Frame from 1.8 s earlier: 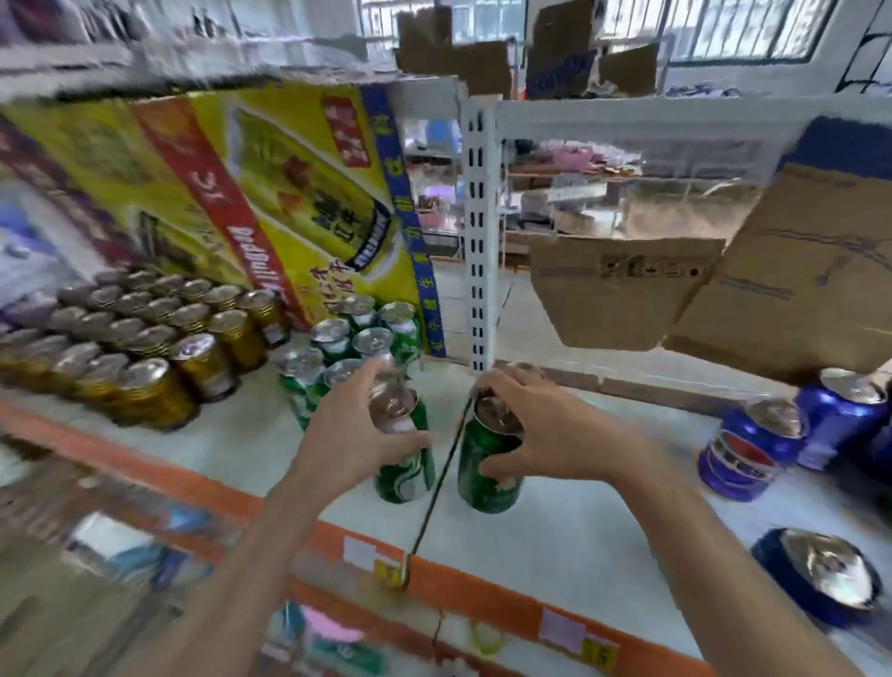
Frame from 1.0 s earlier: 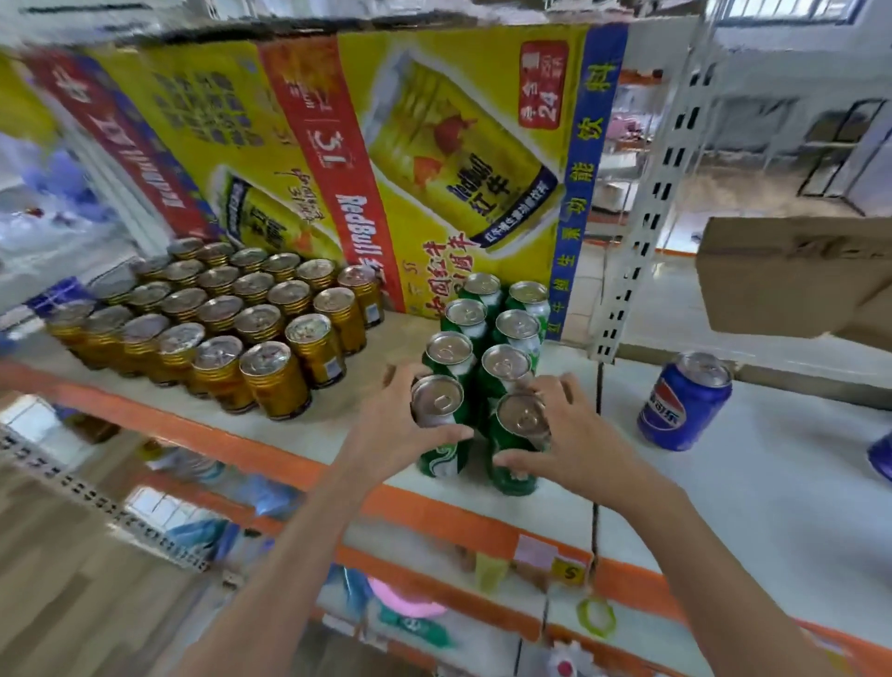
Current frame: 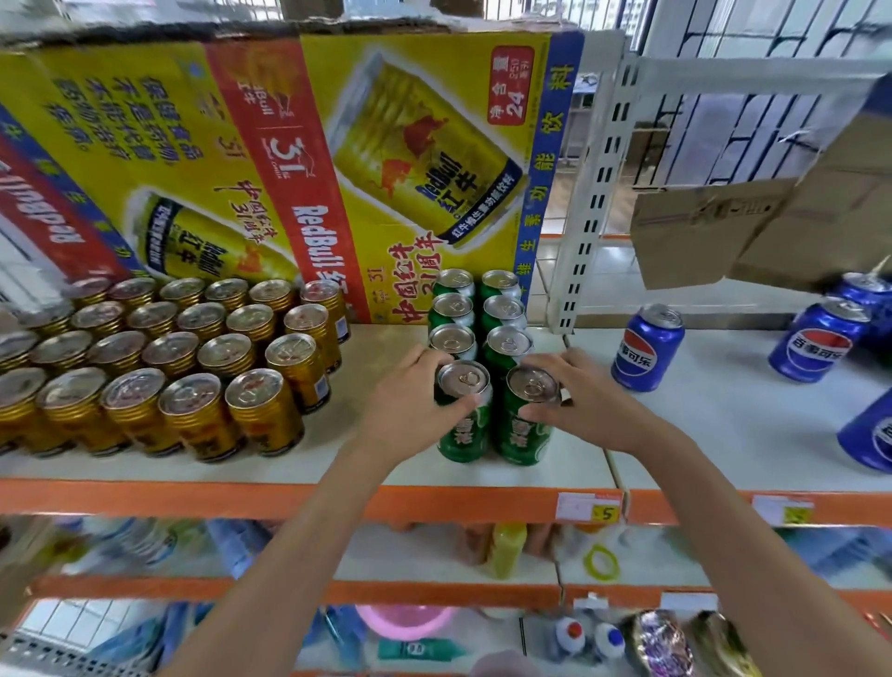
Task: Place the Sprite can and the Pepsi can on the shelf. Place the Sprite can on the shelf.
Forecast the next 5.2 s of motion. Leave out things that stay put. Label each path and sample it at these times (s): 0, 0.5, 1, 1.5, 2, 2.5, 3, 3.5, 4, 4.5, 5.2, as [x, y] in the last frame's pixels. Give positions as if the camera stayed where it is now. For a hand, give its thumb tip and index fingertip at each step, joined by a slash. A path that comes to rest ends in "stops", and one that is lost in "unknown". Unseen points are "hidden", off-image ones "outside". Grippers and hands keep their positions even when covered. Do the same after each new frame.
green Sprite can: [463, 410] [462, 409] [453, 409] [482, 409] stops
green Sprite can: [527, 415] [521, 413] [510, 414] stops
green Sprite can: outside outside outside outside outside outside outside outside outside outside [672, 401]
green Sprite can: outside outside outside outside outside outside outside outside outside outside [748, 400]
left hand: [479, 389]/[455, 355] [481, 391]/[448, 361] [469, 397]/[441, 364] [506, 389]/[501, 355] [710, 380]/[698, 346] [850, 375]/[833, 353] outside/[869, 346] outside outside outside [698, 399]/[670, 349]
right hand: [516, 410]/[514, 358] [514, 408]/[521, 365] [502, 407]/[514, 361] [544, 407]/[535, 360] [797, 406]/[792, 370] outside outside outside outside outside [736, 399]/[735, 346]

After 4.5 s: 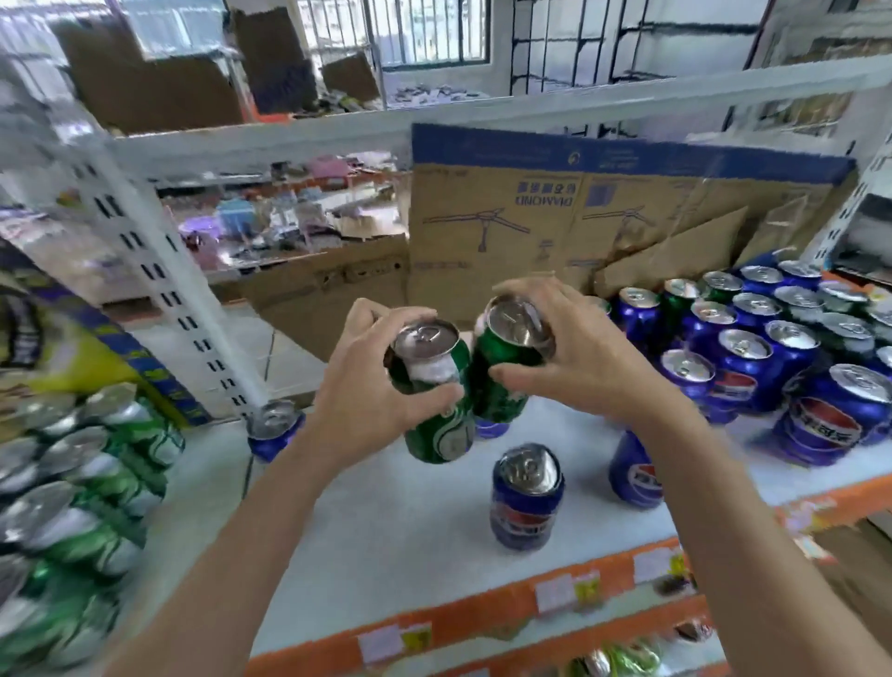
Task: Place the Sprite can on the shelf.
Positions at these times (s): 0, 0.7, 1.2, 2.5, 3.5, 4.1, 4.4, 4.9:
green Sprite can: [433, 391] [247, 544] [211, 572] [201, 587] [126, 471] [172, 423] [166, 423] [176, 431]
green Sprite can: [507, 357] [341, 519] [348, 533] [349, 544] [207, 498] [232, 424] [234, 418] [240, 416]
left hand: [469, 397]/[450, 320] [273, 537]/[238, 479] [223, 600]/[213, 507] [226, 573]/[204, 513] [163, 449]/[133, 415] [190, 404]/[157, 392] [186, 403]/[149, 402] [152, 435]/[160, 392]
right hand: [489, 368]/[490, 288] [310, 530]/[324, 454] [323, 558]/[337, 462] [326, 552]/[315, 485] [152, 532]/[192, 449] [192, 431]/[230, 384] [196, 421]/[233, 378] [219, 396]/[234, 365]

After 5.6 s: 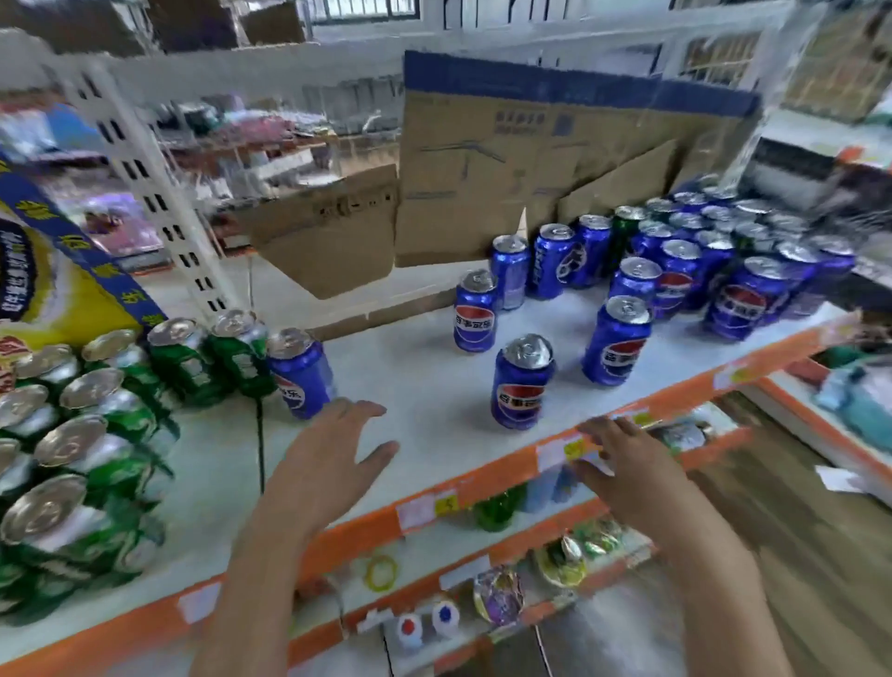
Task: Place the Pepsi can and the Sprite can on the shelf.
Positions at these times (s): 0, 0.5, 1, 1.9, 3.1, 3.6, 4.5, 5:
green Sprite can: hidden [763, 238] [763, 238] [750, 240] [777, 188] [520, 510] [178, 431] [173, 407]
green Sprite can: hidden [808, 226] [808, 226] [777, 236] [769, 188] [559, 414] [256, 399] [242, 394]
left hand: [398, 435]/[388, 401] [636, 420]/[617, 388] [715, 320]/[698, 300] [768, 236]/[742, 218] [810, 151]/[770, 145] [565, 450]/[474, 469] [206, 398]/[147, 387] [194, 385]/[121, 394]
right hand: [570, 457]/[573, 419] [805, 453]/[800, 420] [831, 389]/[825, 358] [777, 233]/[784, 221] [783, 173]/[771, 146] [568, 421]/[544, 358] [234, 412]/[228, 357] [219, 396]/[224, 356]

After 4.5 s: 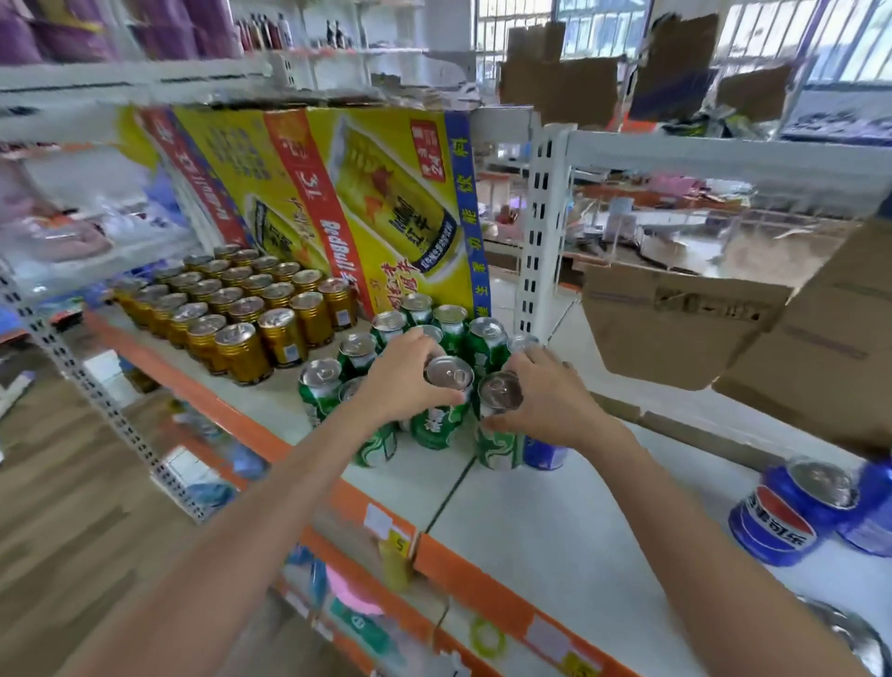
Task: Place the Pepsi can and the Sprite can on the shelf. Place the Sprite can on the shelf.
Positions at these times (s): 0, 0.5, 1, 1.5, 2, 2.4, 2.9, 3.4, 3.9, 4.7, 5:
green Sprite can: [442, 402] [452, 381] [456, 386] [458, 386] [458, 376] stops
green Sprite can: [499, 420] [496, 405] [498, 402] stops
left hand: [470, 396]/[446, 362] [471, 377]/[433, 354] [464, 377]/[448, 351] [463, 372]/[451, 342] [495, 519]/[512, 480] outside outside outside outside unknown
right hand: [478, 420]/[503, 375] [480, 397]/[503, 370] [478, 398]/[504, 351] [488, 393]/[517, 363] [567, 591]/[600, 545] outside unknown

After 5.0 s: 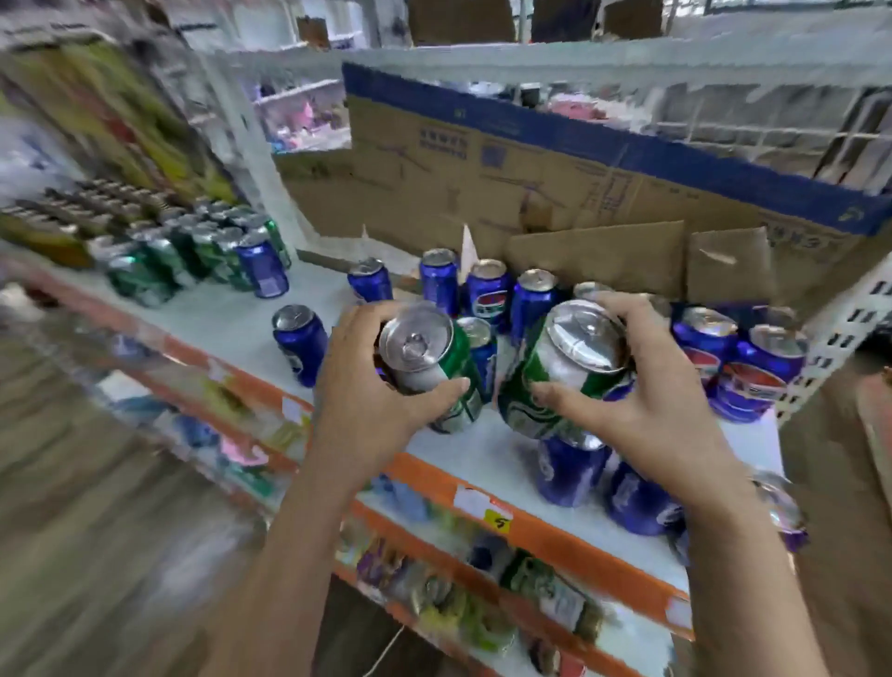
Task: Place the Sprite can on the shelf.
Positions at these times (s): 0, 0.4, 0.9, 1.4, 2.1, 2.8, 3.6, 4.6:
green Sprite can: [431, 367] [159, 470] outside [56, 322] [170, 273] [153, 261] [144, 264] [133, 238]
green Sprite can: [563, 370] [317, 441] [150, 418] [180, 299] [199, 287] [193, 270] [167, 265] [157, 261]
left hand: [470, 381]/[424, 321] [197, 474]/[157, 419] [10, 469]/[1, 428] [70, 322]/[64, 298] [180, 280]/[184, 251] [175, 247]/[177, 236] [153, 270]/[187, 247] [149, 263]/[165, 246]
right hand: [531, 393]/[564, 312] [295, 465]/[307, 397] [137, 436]/[151, 380] [170, 311]/[192, 272] [193, 290]/[219, 262] [185, 269]/[234, 245] [170, 270]/[202, 247] [174, 278]/[199, 260]

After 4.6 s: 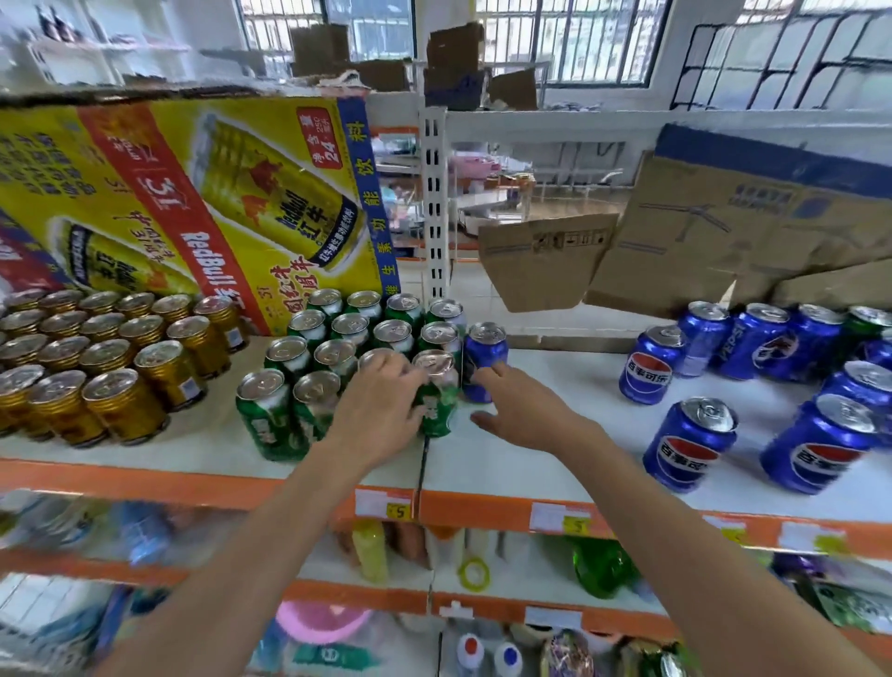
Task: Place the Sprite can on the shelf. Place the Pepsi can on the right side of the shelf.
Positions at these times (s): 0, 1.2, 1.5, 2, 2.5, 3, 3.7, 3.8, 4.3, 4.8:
left hand: [432, 398]/[429, 368] outside outside outside outside outside outside outside outside outside
right hand: [469, 409]/[473, 376] outside outside outside outside outside outside outside outside outside

